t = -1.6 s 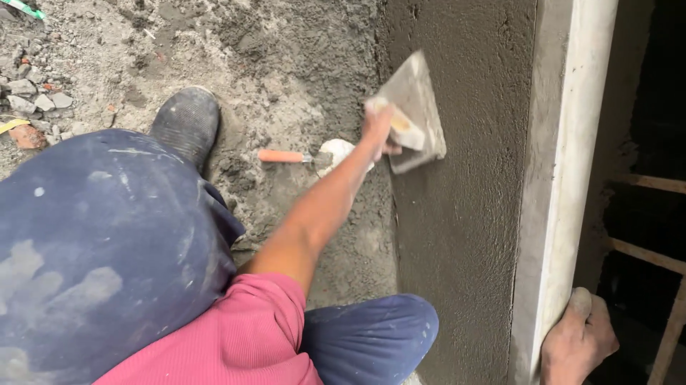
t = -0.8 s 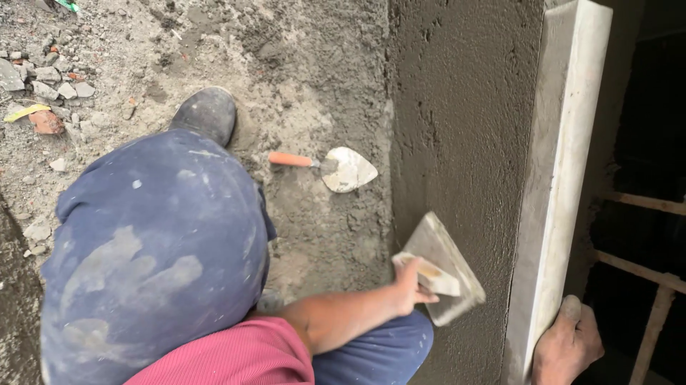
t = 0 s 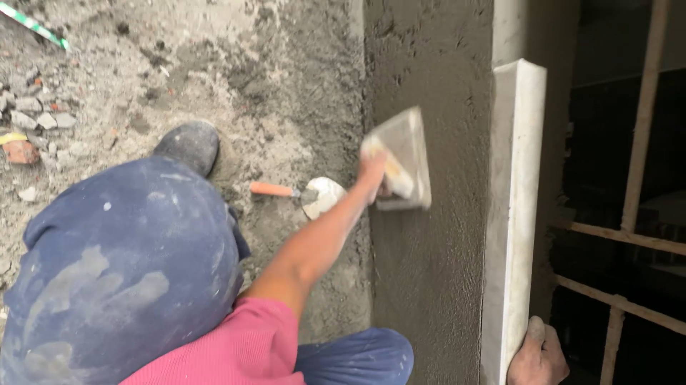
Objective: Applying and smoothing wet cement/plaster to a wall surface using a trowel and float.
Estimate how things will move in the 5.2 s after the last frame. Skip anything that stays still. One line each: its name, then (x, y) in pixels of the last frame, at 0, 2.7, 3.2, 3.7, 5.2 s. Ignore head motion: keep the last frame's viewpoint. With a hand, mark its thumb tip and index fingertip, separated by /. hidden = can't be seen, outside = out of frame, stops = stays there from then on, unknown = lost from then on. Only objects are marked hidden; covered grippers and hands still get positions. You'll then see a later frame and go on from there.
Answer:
square white plastering float: (398, 163) (376, 159) (421, 173) (374, 160) (440, 141)
left hand: (386, 152)/(380, 150) (363, 147)/(356, 140) (402, 162)/(384, 137) (360, 155)/(356, 155) (418, 137)/(397, 112)

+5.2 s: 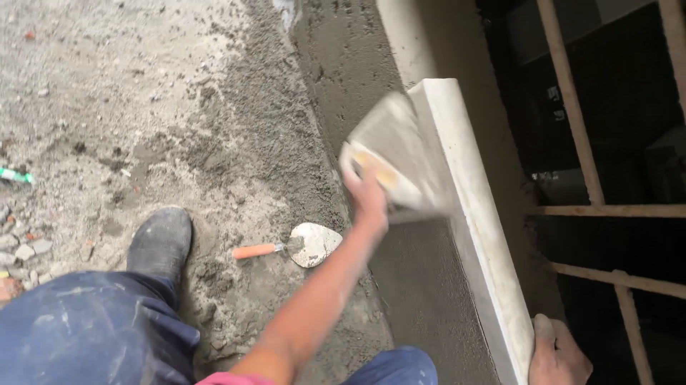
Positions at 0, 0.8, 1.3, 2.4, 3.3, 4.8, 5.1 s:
square white plastering float: (394, 163) (417, 238) (342, 159) (291, 175) (223, 173) stops
orange-handled pointed trowel: (296, 247) (296, 247) (296, 247) (296, 247) (293, 238) (327, 263) (329, 257)
left hand: (370, 165)/(345, 146) (395, 234)/(375, 218) (331, 154)/(329, 157) (284, 165)/(260, 155) (272, 240)/(273, 232) (331, 277)/(323, 281) (331, 273)/(323, 277)
right hand: (546, 317)/(536, 329) (542, 318)/(535, 325) (538, 315)/(531, 320) (532, 313)/(527, 320) (535, 304)/(534, 316) (538, 312)/(536, 322) (540, 312)/(534, 323)

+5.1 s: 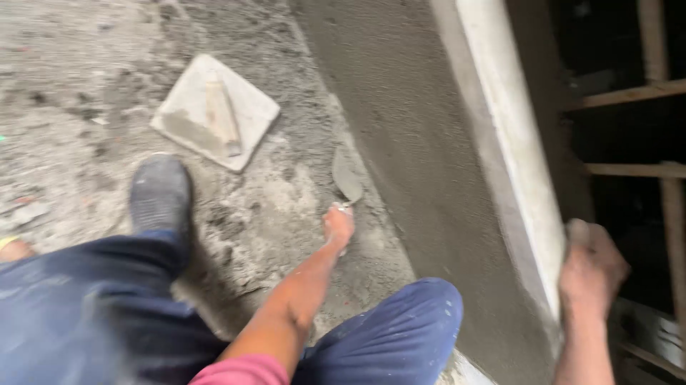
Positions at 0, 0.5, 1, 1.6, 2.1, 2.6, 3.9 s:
orange-handled pointed trowel: (345, 192) (352, 177) (371, 165) (390, 151) (373, 172) (393, 191) (377, 136)
left hand: (350, 208)/(343, 213) (358, 193)/(352, 195) (370, 184)/(363, 184) (390, 177)/(383, 175) (376, 196)/(368, 193) (398, 212)/(389, 212) (380, 160)/(372, 157)
right hand: (583, 227)/(573, 238) (589, 226)/(571, 234) (586, 220)/(568, 232) (589, 220)/(570, 232) (595, 219)/(574, 238) (591, 226)/(572, 245) (593, 219)/(575, 233)

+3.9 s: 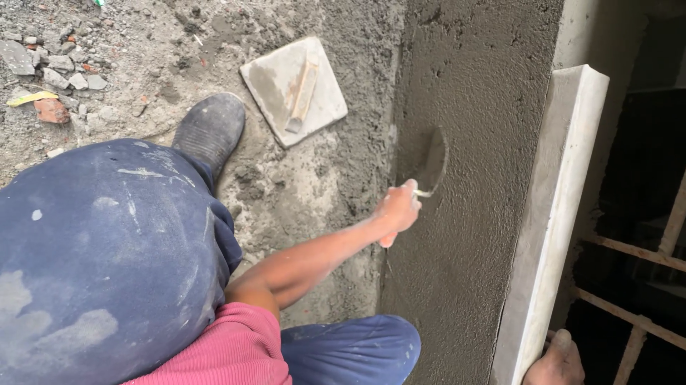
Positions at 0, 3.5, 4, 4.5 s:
orange-handled pointed trowel: (424, 180) (411, 58) (441, 67) (442, 126)
left hand: (417, 201)/(410, 194) (395, 81)/(397, 71) (421, 93)/(419, 86) (431, 146)/(423, 138)

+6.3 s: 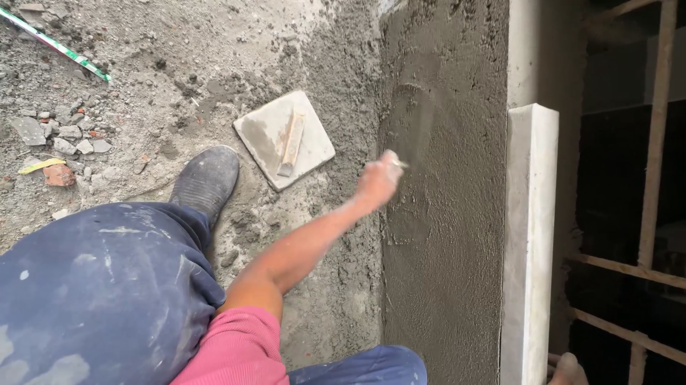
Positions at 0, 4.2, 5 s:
orange-handled pointed trowel: (407, 152) (344, 219) (319, 237)
left hand: (396, 166)/(392, 165) (355, 237)/(345, 228) (297, 144)/(275, 127)
right hand: (571, 351)/(554, 360) (555, 358)/(541, 366) (559, 372)/(543, 379)

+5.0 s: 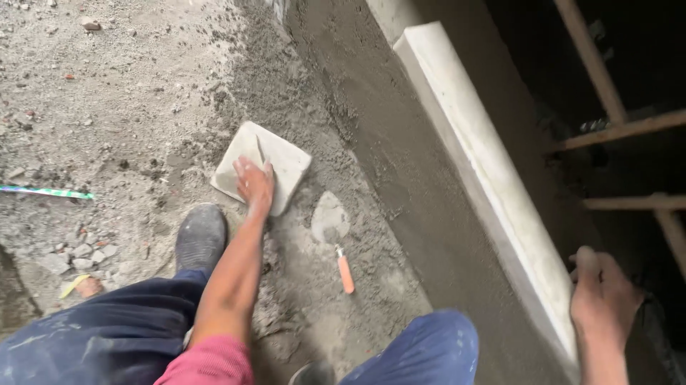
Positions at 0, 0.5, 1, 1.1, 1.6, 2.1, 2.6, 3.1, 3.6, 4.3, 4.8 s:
square white plastering float: (260, 168) (422, 204) (378, 162) (385, 187) (427, 191) (411, 210) (397, 143) (419, 228) (443, 272) (381, 148) (416, 224)
left hand: (270, 166)/(246, 161) (405, 208)/(389, 199) (361, 155)/(356, 163) (368, 180)/(362, 185) (413, 184)/(399, 181) (391, 204)/(388, 208) (368, 140)/(355, 133) (393, 224)/(389, 220) (419, 264)/(414, 262) (357, 146)/(347, 139) (392, 218)/(389, 215)
right hand: (590, 253)/(583, 268) (587, 252)/(578, 271) (595, 250)/(578, 272) (588, 246)/(573, 263) (597, 246)/(579, 268) (587, 245)/(570, 265) (584, 235)/(572, 258) (566, 239)/(557, 258) (549, 243)/(538, 256) (553, 238)/(544, 254) (562, 242)/(550, 258)

